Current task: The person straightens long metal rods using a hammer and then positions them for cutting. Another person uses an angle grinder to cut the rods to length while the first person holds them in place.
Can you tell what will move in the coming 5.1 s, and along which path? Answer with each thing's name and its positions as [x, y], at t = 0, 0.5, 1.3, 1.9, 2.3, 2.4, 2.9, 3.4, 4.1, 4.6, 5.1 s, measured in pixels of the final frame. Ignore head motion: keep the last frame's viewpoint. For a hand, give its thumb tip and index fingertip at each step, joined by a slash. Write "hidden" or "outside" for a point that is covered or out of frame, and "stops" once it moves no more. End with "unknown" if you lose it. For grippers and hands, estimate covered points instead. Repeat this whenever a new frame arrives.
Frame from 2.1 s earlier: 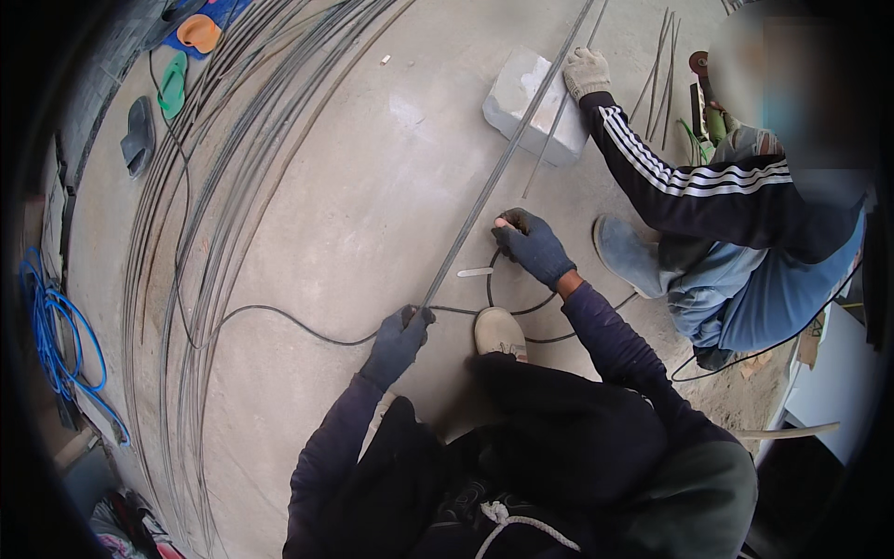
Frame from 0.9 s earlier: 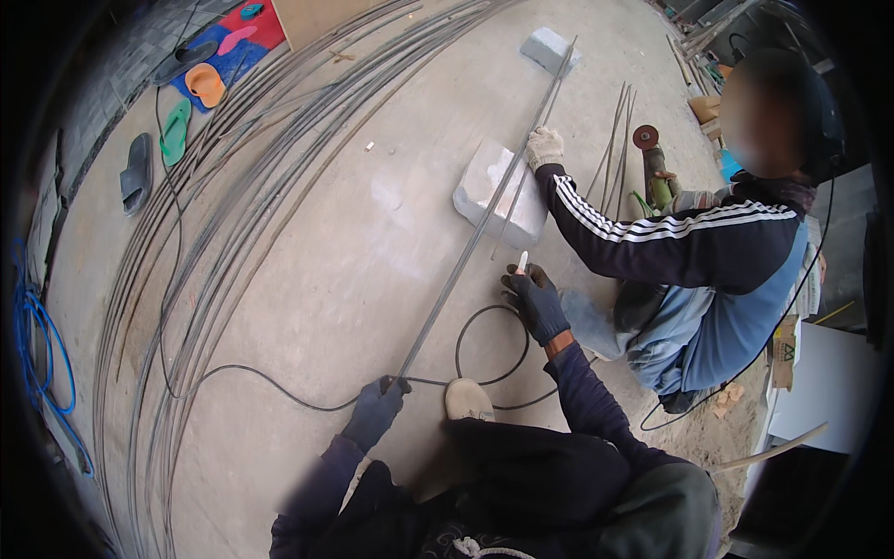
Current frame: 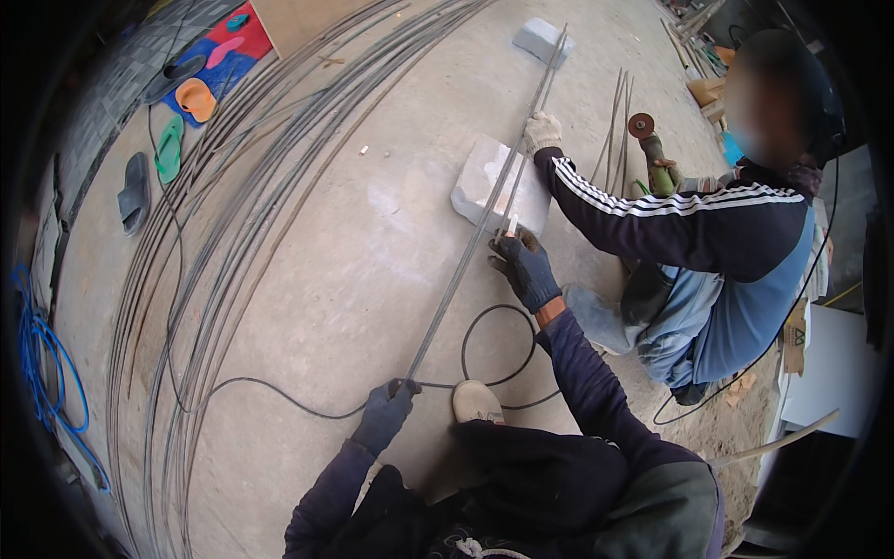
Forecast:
bundle of long metal rods: [453, 285] [453, 288] [452, 288] [457, 291] [458, 294] [457, 294] [458, 296] [457, 298] [452, 297] [431, 335] [436, 336]
white chalk stick: [511, 226] [521, 237] [517, 230] [497, 234] [489, 231] [493, 234] [489, 232] [486, 229] [441, 308] stops
left hand: [409, 386]/[419, 393] [409, 385]/[418, 393] [411, 385]/[418, 394] [417, 386]/[424, 395] [417, 387]/[425, 393] [418, 387]/[426, 393] [419, 387]/[426, 395] [419, 386]/[426, 394] [412, 387]/[421, 392] [376, 460]/[380, 467] [391, 433]/[396, 439]
right hand: [504, 236]/[502, 230] [514, 244]/[511, 241] [521, 240]/[527, 236] [506, 243]/[509, 231] [500, 244]/[498, 232] [506, 252]/[504, 241] [502, 244]/[502, 233] [501, 242]/[500, 232] [439, 343]/[442, 333] [404, 327]/[408, 359] [473, 210]/[471, 226]

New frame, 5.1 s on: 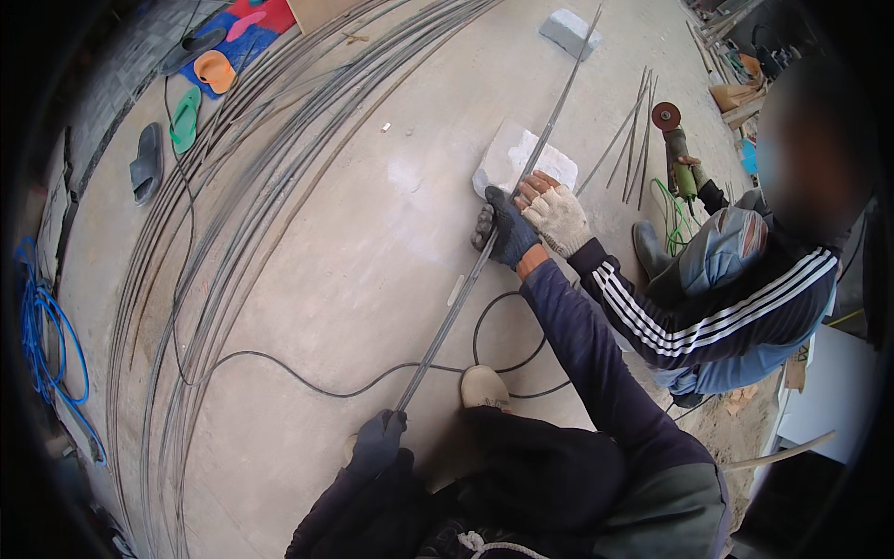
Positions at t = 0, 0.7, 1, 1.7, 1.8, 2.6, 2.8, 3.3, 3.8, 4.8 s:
bundle of long metal rods: [450, 319] [441, 349] [443, 347] [432, 371] [430, 374] [395, 445] [394, 447] [395, 445] [394, 447] [390, 453]
left hand: [396, 416]/[400, 422] [416, 399]/[416, 414] [417, 397]/[418, 407] [417, 399]/[418, 409] [417, 398]/[419, 405] [421, 389]/[425, 393] stops
right hand: [494, 194]/[492, 210] [446, 268]/[452, 292] [458, 273]/[462, 299] [462, 277]/[464, 285] [461, 284]/[466, 285] [472, 258]/[478, 268] [473, 255]/[479, 266] [472, 253]/[479, 268] [469, 256]/[473, 273] [467, 259]/[471, 273]

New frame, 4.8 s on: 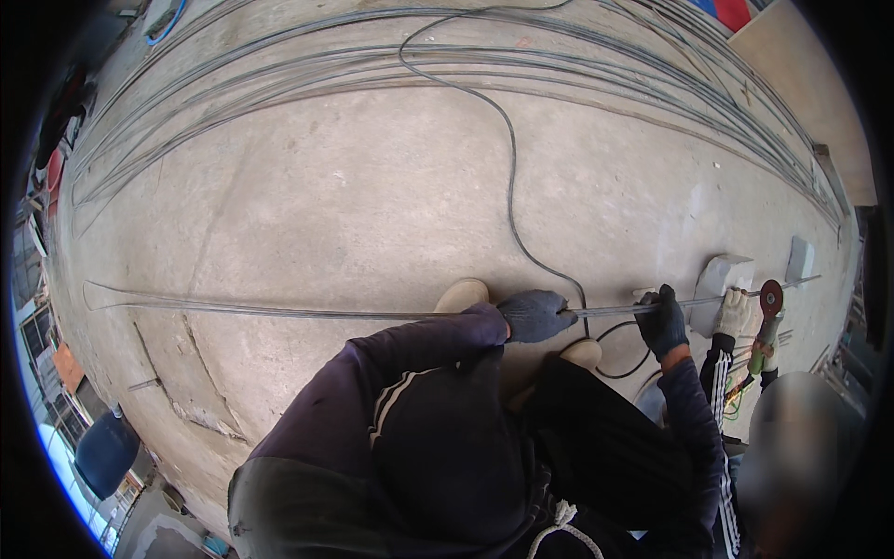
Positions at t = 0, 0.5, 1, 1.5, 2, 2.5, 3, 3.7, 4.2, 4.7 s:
bundle of long metal rods: [454, 316] [457, 315] [539, 310] [555, 310] [558, 309] [549, 301] [424, 283] [340, 251] [387, 191] [378, 174]
left hand: [573, 318]/[558, 314] [574, 315]/[558, 314] [570, 316]/[548, 318] [569, 316]/[545, 317] [563, 315]/[541, 316] [507, 320]/[507, 291] [486, 292]/[465, 278] [419, 244]/[397, 247] [469, 189]/[435, 191] [533, 199]/[515, 179]
right hand: [664, 284]/[657, 294] [664, 284]/[658, 294] [656, 287]/[652, 296] [640, 289]/[637, 297] [629, 293]/[631, 291] [650, 279]/[633, 280] [637, 270]/[623, 273] [620, 256]/[638, 260] [659, 227]/[670, 243] [716, 207]/[719, 226]

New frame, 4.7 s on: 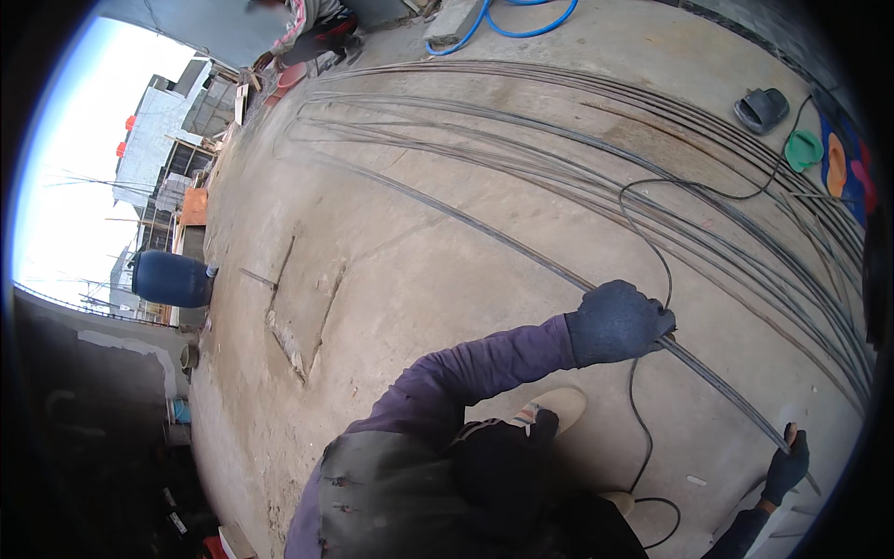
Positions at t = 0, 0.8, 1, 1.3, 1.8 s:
bundle of long metal rods: [566, 274] [635, 271] [651, 257] [630, 260] [646, 278]
black power cable: [669, 282] [669, 282] [669, 282] [684, 301] [823, 459]
left hand: [657, 345]/[653, 325] [680, 308]/[680, 292] [655, 268]/[650, 251] [604, 252]/[598, 237] [595, 258]/[589, 242]
right hand: [793, 425]/[788, 445] [710, 370]/[732, 362] [644, 337]/[665, 330] [667, 293]/[676, 294] [836, 441]/[834, 430]

